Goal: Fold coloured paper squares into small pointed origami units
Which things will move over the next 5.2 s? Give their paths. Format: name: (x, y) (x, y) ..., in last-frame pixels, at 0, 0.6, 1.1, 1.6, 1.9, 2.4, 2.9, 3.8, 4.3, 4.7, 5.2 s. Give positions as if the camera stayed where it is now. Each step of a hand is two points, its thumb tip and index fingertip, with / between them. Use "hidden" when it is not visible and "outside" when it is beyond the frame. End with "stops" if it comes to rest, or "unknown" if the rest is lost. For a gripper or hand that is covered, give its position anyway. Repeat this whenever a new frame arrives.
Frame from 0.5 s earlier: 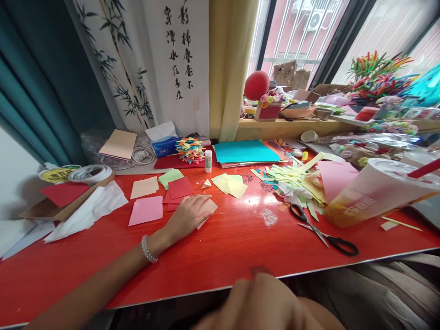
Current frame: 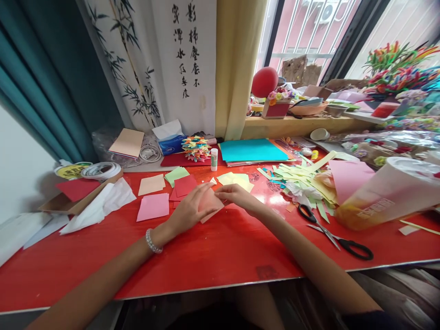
peach paper square: (210, 204) (212, 193) (208, 194) (208, 197) (209, 198) (209, 199) (208, 198) (210, 198) (211, 200) (204, 204) (204, 199)
left hand: (215, 208)/(214, 184) (208, 200)/(211, 198) (206, 192)/(203, 185) (206, 193)/(205, 197) (207, 193)/(205, 199) (207, 193)/(206, 198) (206, 193)/(205, 198) (210, 200)/(202, 209) (211, 200)/(201, 210) (205, 195)/(205, 198) (200, 190)/(200, 194)
right hand: (215, 194)/(215, 198) (218, 195)/(213, 191) (210, 198)/(207, 194) (211, 195)/(212, 201) (211, 196)/(212, 203) (210, 196)/(210, 203) (208, 199)/(208, 201) (210, 197)/(212, 201) (211, 198)/(214, 204) (209, 202)/(211, 200) (211, 197)/(214, 201)

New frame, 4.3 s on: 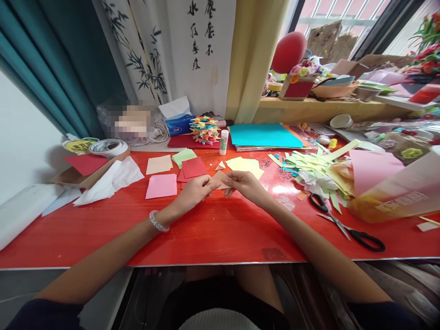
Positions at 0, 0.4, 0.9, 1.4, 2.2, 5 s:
left hand: (221, 182)/(210, 191) (215, 176)/(214, 180) (210, 171)/(209, 175) (208, 169)/(208, 173) (219, 179)/(214, 189) (219, 184)/(216, 189)
right hand: (221, 179)/(223, 186) (219, 183)/(220, 181) (221, 178)/(224, 183) (224, 174)/(223, 183) (225, 172)/(226, 169) unknown

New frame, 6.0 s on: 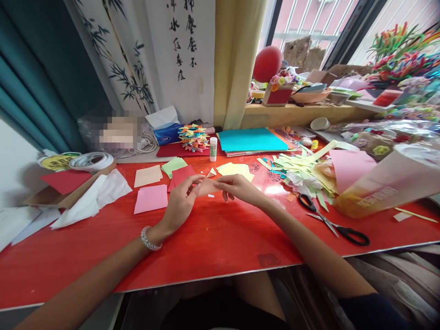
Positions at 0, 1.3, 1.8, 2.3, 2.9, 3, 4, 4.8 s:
peach paper square: (208, 188) (212, 195) (214, 181) (211, 181) (208, 189) (210, 187) (215, 193) (214, 197)
left hand: (200, 184)/(205, 178) (205, 188)/(210, 182) (207, 186)/(205, 172) (206, 187)/(202, 175) (205, 186)/(203, 177) (206, 187)/(205, 174) (209, 187)/(207, 178) (209, 189)/(208, 192)
right hand: (215, 184)/(212, 191) (215, 184)/(211, 181) (219, 178)/(222, 176) (218, 179)/(216, 181) (213, 187)/(214, 185) stops

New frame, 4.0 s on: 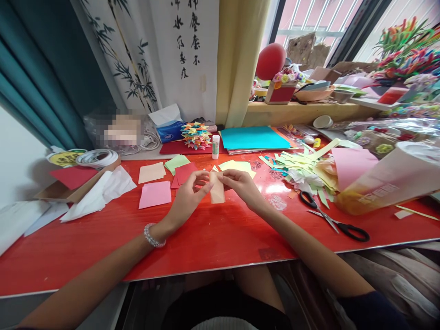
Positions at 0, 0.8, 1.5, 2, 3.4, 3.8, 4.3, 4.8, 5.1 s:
peach paper square: (217, 189) (216, 193) (216, 193) (217, 196) (214, 192) (212, 201) (213, 205) (215, 194) (221, 188)
left hand: (212, 183)/(210, 175) (212, 185)/(211, 188) (213, 185)/(214, 189) (210, 183)/(212, 187) (212, 185)/(207, 192) (212, 186)/(206, 194) (217, 191)/(211, 199) (216, 189)/(208, 198) (218, 193)/(208, 200)
right hand: (218, 176)/(217, 180) (215, 179)/(216, 183) (215, 180)/(217, 183) (214, 181)/(215, 186) (215, 179)/(218, 183) (212, 185)/(214, 187) (212, 188)/(213, 194) (217, 176)/(220, 183) (223, 171)/(225, 178)

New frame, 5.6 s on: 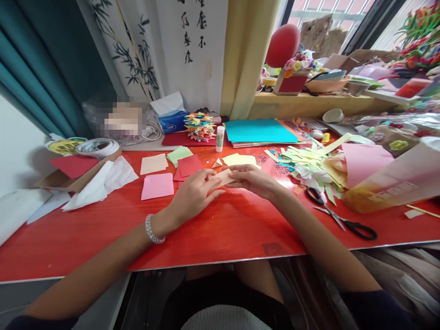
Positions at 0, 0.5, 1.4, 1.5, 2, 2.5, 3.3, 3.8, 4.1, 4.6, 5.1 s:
peach paper square: (223, 179) (223, 187) (225, 189) (225, 190) (224, 193) (224, 194) (222, 199) (221, 188) (216, 188) (216, 190) (219, 190)
left hand: (222, 190)/(223, 179) (214, 179)/(218, 175) (215, 183)/(225, 176) (216, 185)/(227, 179) (222, 183)/(225, 184) (223, 184)/(223, 186) (222, 185)/(216, 193) (217, 178)/(215, 186) (213, 174)/(210, 185) (215, 176)/(212, 186) (219, 181)/(214, 188)
right hand: (227, 174)/(221, 171) (226, 176)/(219, 165) (226, 171)/(228, 182) (224, 173)/(227, 182) (223, 177)/(226, 183) (221, 177)/(224, 183) (218, 181)/(220, 187) (222, 173)/(220, 176) (223, 174)/(216, 174) (218, 179)/(214, 179) (218, 183)/(220, 187)

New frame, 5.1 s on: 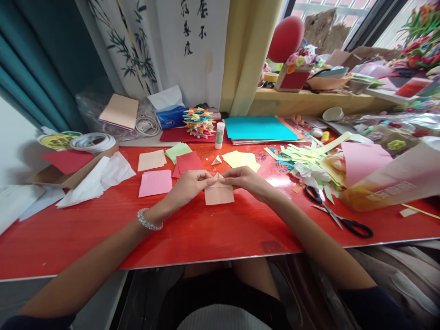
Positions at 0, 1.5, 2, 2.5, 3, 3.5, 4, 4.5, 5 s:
peach paper square: (219, 190) (218, 197) (219, 198) (219, 199) (220, 202) (216, 200) (215, 196) (216, 175) (212, 161)
left hand: (219, 180)/(214, 188) (218, 189)/(213, 193) (218, 188)/(212, 195) (221, 185)/(215, 192) (220, 183)/(217, 188) (217, 179)/(214, 186) (214, 174)/(212, 183) (203, 161)/(202, 166) (213, 172)/(212, 174)
right hand: (218, 182)/(220, 186) (217, 188)/(223, 194) (216, 190)/(225, 195) (216, 191)/(225, 196) (217, 193)/(227, 197) (216, 188)/(225, 194) (217, 183)/(228, 191) (216, 187)/(210, 187) (224, 170)/(220, 162)

